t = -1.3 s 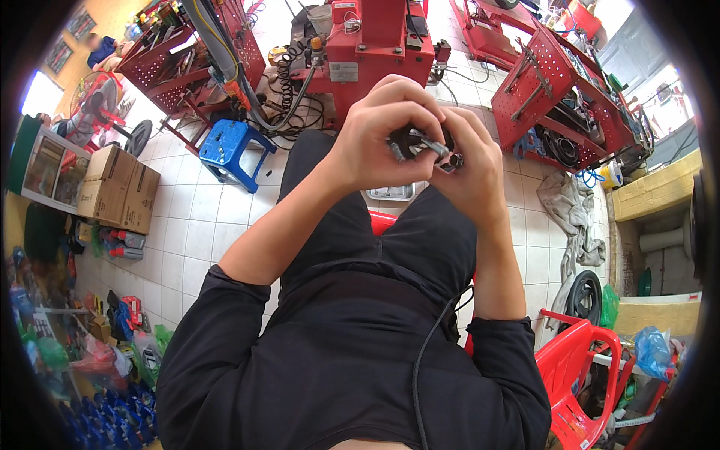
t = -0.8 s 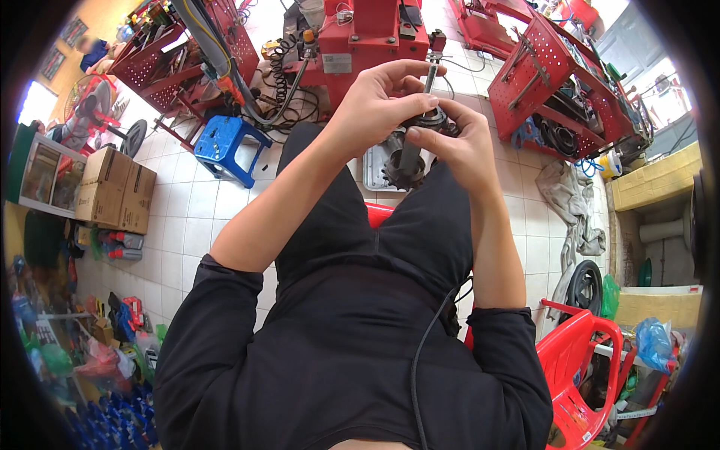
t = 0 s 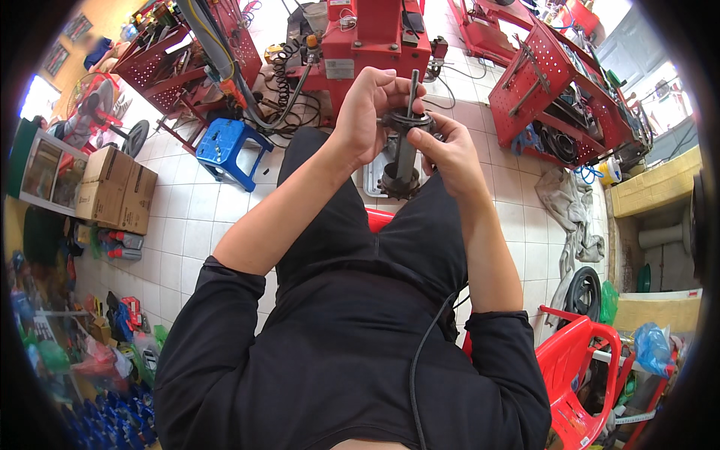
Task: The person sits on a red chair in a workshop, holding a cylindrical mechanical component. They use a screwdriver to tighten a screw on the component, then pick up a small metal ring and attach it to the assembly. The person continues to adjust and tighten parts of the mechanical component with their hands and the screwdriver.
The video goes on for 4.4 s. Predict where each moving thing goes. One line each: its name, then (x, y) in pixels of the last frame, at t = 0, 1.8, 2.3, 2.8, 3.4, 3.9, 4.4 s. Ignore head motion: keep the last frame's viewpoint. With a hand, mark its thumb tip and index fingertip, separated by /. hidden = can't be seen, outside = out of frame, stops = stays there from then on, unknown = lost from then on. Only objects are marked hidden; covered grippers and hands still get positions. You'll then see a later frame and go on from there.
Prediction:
dark cylindrical mechanical component with steel shaft: (403, 144) (392, 130) (383, 128) (384, 135) (400, 160) (409, 166) (422, 165)
long steel bolt: hidden (439, 155) (452, 142) (439, 134) hidden hidden hidden
left hand: (383, 70)/(422, 91) (349, 104)/(405, 117) (333, 77)/(384, 103) (339, 108)/(392, 115) (347, 140)/(418, 149) (376, 208)/(410, 172) (432, 189)/(442, 169)
right hand: (405, 137)/(407, 119) (392, 166)/(410, 106) (453, 115)/(433, 89) (441, 154)/(423, 117) (381, 207)/(401, 131) (393, 194)/(406, 130) (415, 180)/(417, 111)

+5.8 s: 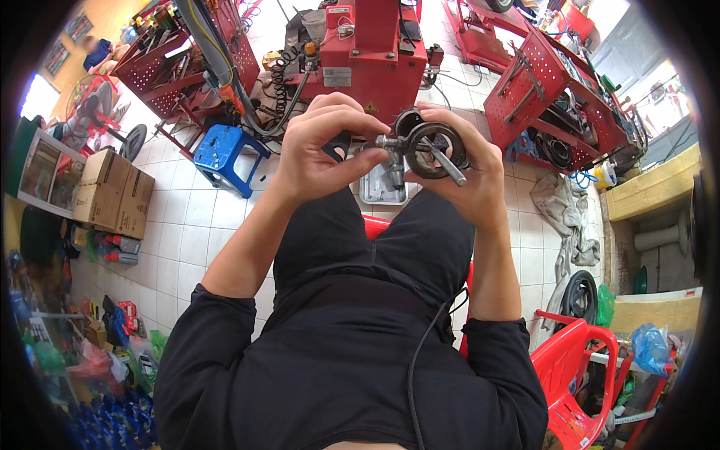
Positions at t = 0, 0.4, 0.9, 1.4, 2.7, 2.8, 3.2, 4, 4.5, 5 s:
dark cylindrical mechanical component with steel shaft: (430, 148) (428, 149) (428, 154) (428, 148) (380, 146) (381, 148) (377, 147) (368, 154) stops
long steel bolt: hidden hidden hidden hidden (438, 149) (434, 147) (406, 127) (399, 135) stops
left hand: (375, 154)/(378, 129) (402, 171)/(392, 120) (432, 174)/(444, 154) (445, 164)/(441, 120) (378, 110)/(377, 107) (376, 110)/(375, 109) (365, 105)/(366, 104) (364, 113)/(364, 109) (361, 111)/(360, 107) (368, 117)/(366, 111)
right hand: (409, 174)/(424, 110) (407, 172)/(423, 109) (428, 166)/(429, 107) (422, 167)/(428, 107) (441, 122)/(434, 107) (438, 125)/(435, 108) (424, 127)/(423, 117) (412, 131)/(408, 122) (415, 137)/(419, 128) (417, 129)/(419, 146)

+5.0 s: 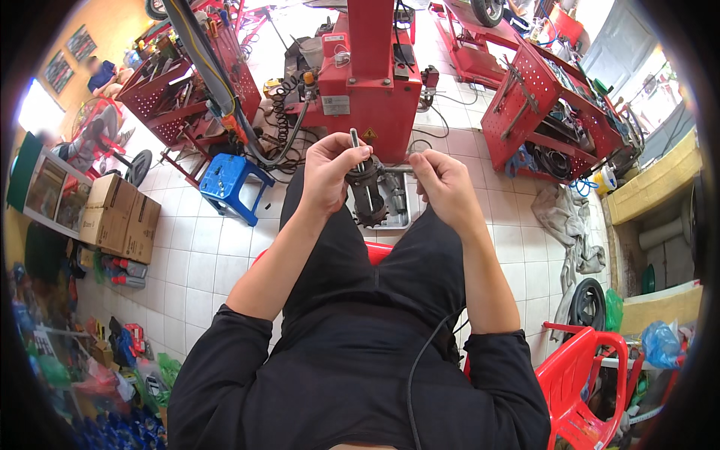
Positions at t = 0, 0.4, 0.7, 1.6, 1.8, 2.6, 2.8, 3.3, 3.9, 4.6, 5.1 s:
right hand: (411, 159)/(414, 175) (416, 171)/(416, 161) (413, 167)/(414, 171) (412, 173)/(416, 173) stops

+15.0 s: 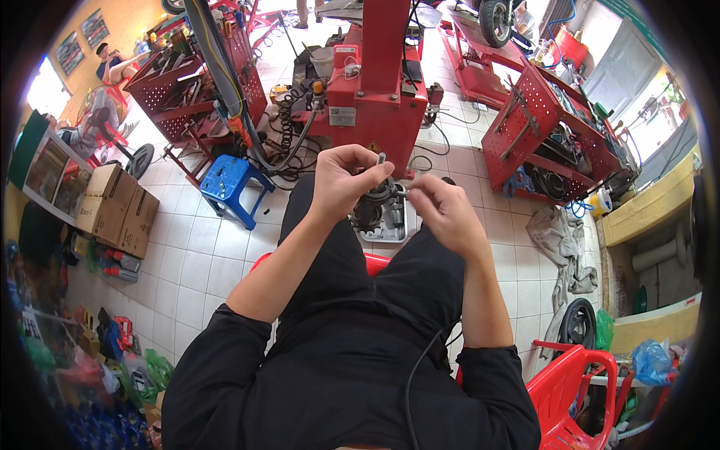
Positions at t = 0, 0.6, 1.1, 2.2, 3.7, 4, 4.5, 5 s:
dark cylindrical mechanical component with steel shaft: (374, 198) (374, 198) (379, 204) (404, 196) (376, 188) (371, 199) (367, 198) (391, 162)
long steel bolt: (403, 191) (401, 189) (410, 199) (437, 199) (411, 188) (404, 201) (399, 199) hidden
left hand: (387, 168)/(381, 169) (384, 166)/(379, 166) (390, 176)/(386, 176) (402, 219)/(410, 190) (394, 213)/(392, 168) (380, 228)/(388, 182) (377, 227)/(385, 184) (407, 168)/(401, 144)
right hand: (407, 202)/(415, 192) (403, 196)/(408, 191) (370, 227)/(388, 170) (394, 215)/(411, 163) (400, 211)/(408, 179) (399, 207)/(408, 201) (397, 206)/(406, 207) (421, 137)/(409, 134)

